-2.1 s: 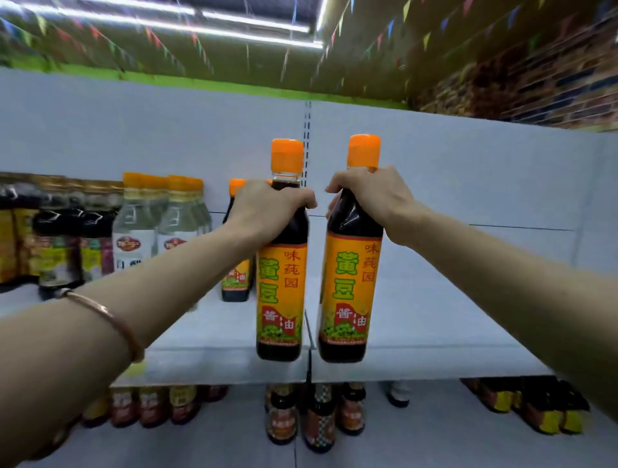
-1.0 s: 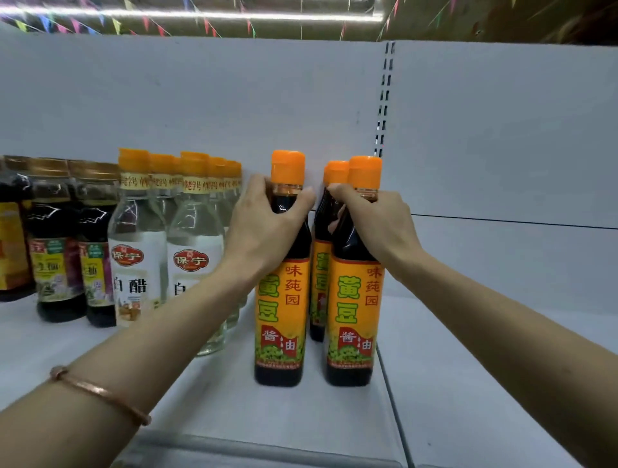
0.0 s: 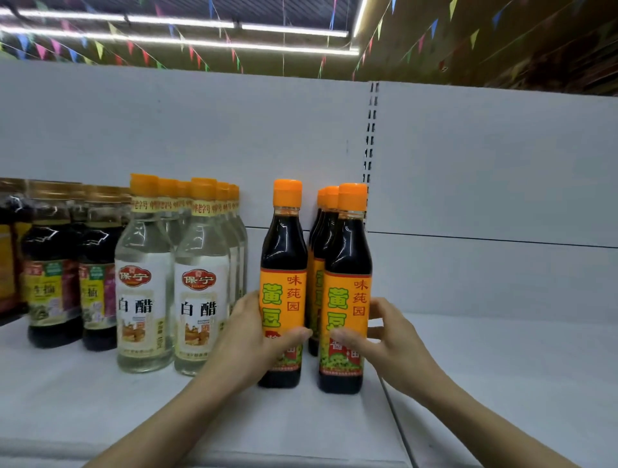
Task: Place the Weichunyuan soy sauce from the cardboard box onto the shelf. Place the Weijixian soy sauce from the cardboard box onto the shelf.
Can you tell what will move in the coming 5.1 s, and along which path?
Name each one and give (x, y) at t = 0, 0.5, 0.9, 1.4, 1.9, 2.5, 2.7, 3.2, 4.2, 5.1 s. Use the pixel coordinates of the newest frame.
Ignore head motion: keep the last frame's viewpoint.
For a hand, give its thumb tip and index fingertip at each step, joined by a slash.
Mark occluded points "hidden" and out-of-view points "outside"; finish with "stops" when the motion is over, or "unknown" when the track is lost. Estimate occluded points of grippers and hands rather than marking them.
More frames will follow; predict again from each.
orange-capped Weichunyuan soy sauce bottle: (284, 287) (280, 283) (281, 282) (282, 280) (245, 269) stops
orange-capped Weichunyuan soy sauce bottle: (347, 290) (339, 289) (338, 285) (332, 282) (329, 255) stops
left hand: (309, 326)/(282, 294) (305, 323)/(282, 296) (304, 324)/(285, 300) (305, 320)/(286, 303) outside unknown
right hand: (336, 329)/(346, 300) (328, 326)/(345, 291) (327, 324)/(342, 293) (316, 320)/(343, 291) outside/(207, 430) unknown

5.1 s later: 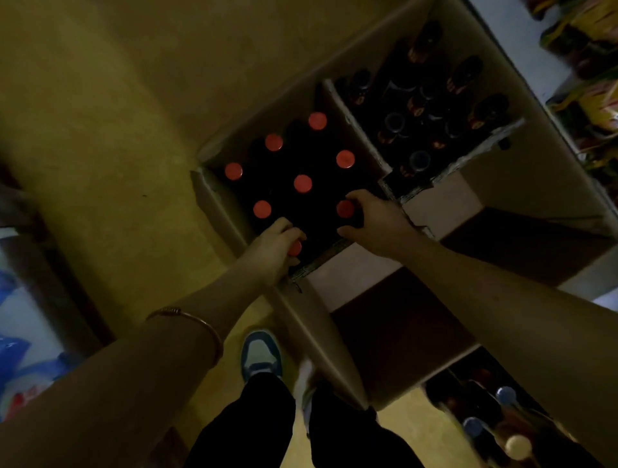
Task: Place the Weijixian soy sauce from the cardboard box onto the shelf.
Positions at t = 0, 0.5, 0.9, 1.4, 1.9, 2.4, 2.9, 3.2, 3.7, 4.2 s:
red-labelled Weijixian soy sauce bottle: (295, 251) (309, 242) (303, 248) (334, 229) hidden hidden hidden hidden hidden hidden
red-labelled Weijixian soy sauce bottle: (344, 213) (344, 216) (346, 221) (585, 141) hidden hidden hidden hidden hidden hidden
left hand: (290, 242)/(294, 233) (319, 245)/(317, 240) (324, 245)/(316, 241) (388, 168)/(354, 209) unknown
right hand: (338, 229)/(345, 194) (326, 233)/(324, 204) (326, 221)/(326, 201) (472, 83)/(462, 101) unknown

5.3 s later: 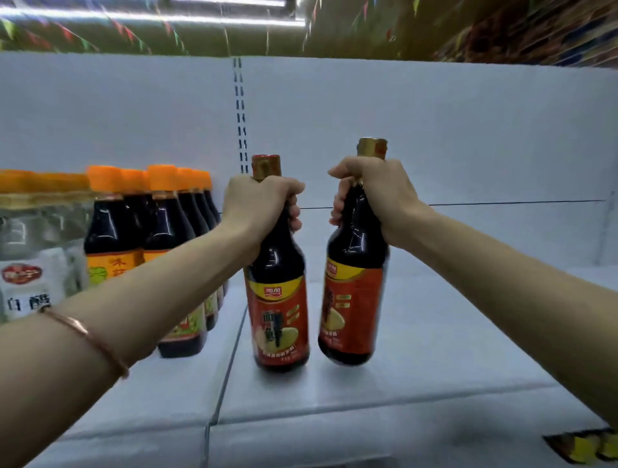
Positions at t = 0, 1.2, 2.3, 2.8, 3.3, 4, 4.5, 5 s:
red-labelled Weijixian soy sauce bottle: (276, 268) (260, 249) (265, 241) (266, 240) (265, 240) (265, 242) (265, 242) hidden
red-labelled Weijixian soy sauce bottle: (356, 259) (303, 244) (299, 238) (300, 237) (300, 237) (354, 246) (354, 246) hidden
left hand: (303, 187)/(296, 195) (280, 219)/(245, 210) (281, 264)/(257, 247) (281, 263)/(255, 247) (278, 262)/(244, 254) (235, 347)/(243, 345) unknown
right hand: (329, 175)/(340, 190) (280, 224)/(301, 226) (288, 248)/(308, 229) (289, 249)/(304, 235) (291, 246)/(317, 240) (270, 309)/(264, 326) unknown

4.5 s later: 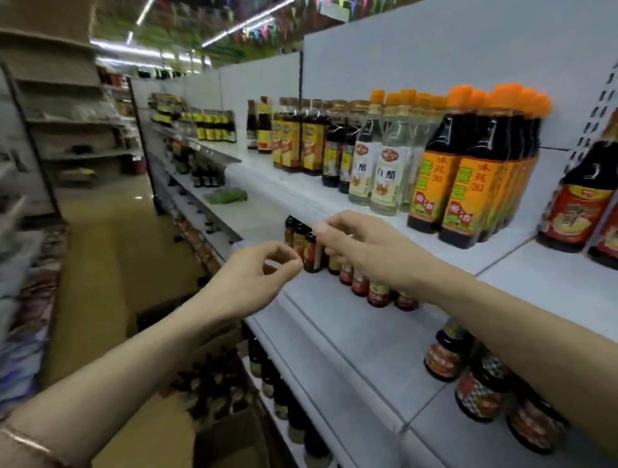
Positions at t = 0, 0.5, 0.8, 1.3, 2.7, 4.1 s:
red-labelled Weijixian soy sauce bottle: hidden hidden hidden hidden (146, 317) (150, 336)
red-labelled Weijixian soy sauce bottle: hidden hidden hidden hidden (155, 307) (169, 326)
left hand: (304, 254)/(306, 259) (115, 254)/(120, 256) (97, 248)/(101, 249) (104, 225)/(109, 223) (148, 318)/(148, 312) (153, 335)/(158, 333)
right hand: (312, 218)/(313, 234) (111, 221)/(121, 232) (104, 221)/(116, 232) (117, 204)/(124, 210) (155, 305)/(162, 305) (161, 324)/(166, 325)

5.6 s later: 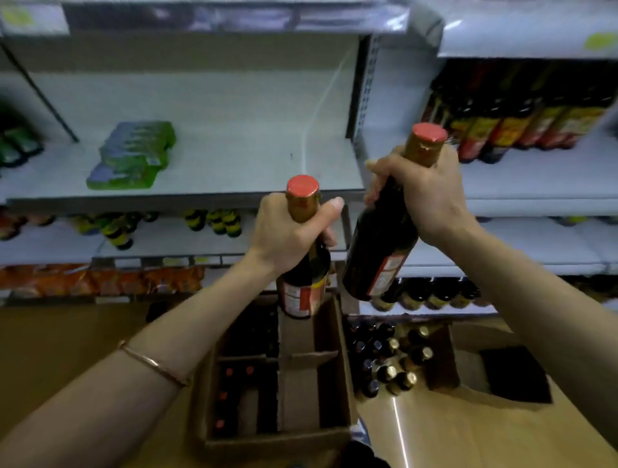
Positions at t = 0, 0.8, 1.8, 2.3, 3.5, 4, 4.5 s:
red-labelled Weijixian soy sauce bottle: (303, 253) outside hidden hidden outside outside outside
red-labelled Weijixian soy sauce bottle: (391, 222) hidden hidden hidden outside outside outside
left hand: (337, 198)/(333, 234) outside unknown

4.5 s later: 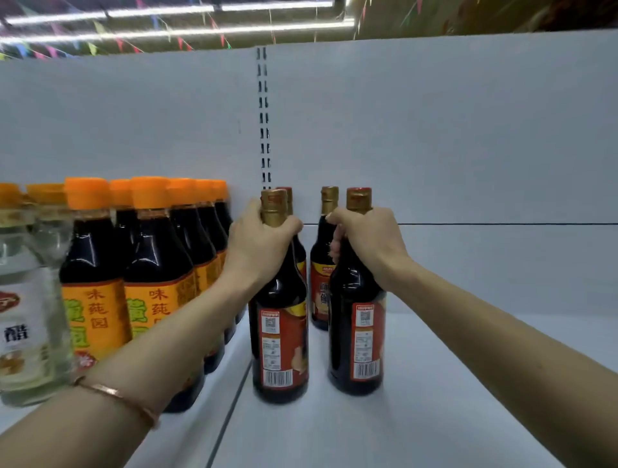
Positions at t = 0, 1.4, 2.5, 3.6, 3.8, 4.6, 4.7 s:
red-labelled Weijixian soy sauce bottle: (279, 301) (276, 288) (281, 276) (301, 305) (301, 305) hidden hidden
red-labelled Weijixian soy sauce bottle: (357, 294) (338, 288) (332, 276) (370, 308) (370, 308) hidden hidden
left hand: (299, 216)/(288, 221) (294, 317)/(271, 267) (294, 307)/(273, 271) outside outside unknown
right hand: (329, 218)/(331, 237) (306, 270)/(345, 248) (309, 279)/(338, 256) outside unknown

